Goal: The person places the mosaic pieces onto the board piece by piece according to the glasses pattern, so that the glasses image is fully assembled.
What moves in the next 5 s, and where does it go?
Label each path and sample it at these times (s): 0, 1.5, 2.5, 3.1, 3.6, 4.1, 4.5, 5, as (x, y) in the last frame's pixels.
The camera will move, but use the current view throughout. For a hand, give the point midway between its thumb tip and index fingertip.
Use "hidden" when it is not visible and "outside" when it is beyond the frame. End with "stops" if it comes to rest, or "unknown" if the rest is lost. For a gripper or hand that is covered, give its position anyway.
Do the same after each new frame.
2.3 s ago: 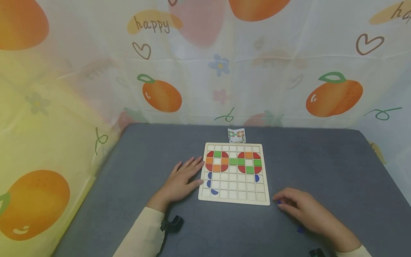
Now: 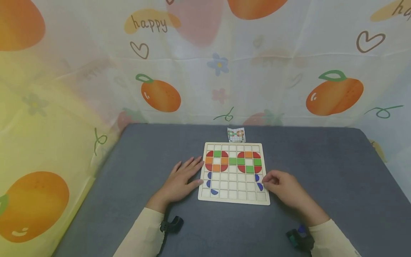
blue semicircle mosaic piece: (302, 228) (302, 228) (302, 228) (301, 228) (295, 226) (292, 222) (284, 214) (264, 199)
right hand: (258, 183) (267, 168) (288, 201) (297, 227) (289, 226) (284, 224) (276, 214) (259, 201)

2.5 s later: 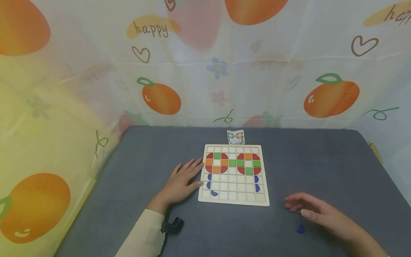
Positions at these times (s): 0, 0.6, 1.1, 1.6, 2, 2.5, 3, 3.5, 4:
blue semicircle mosaic piece: (301, 229) (300, 228) (294, 226) (291, 222) (283, 214) (263, 200) (250, 198) stops
right hand: (288, 201) (296, 228) (289, 226) (284, 224) (275, 215) (258, 201) (247, 199) stops

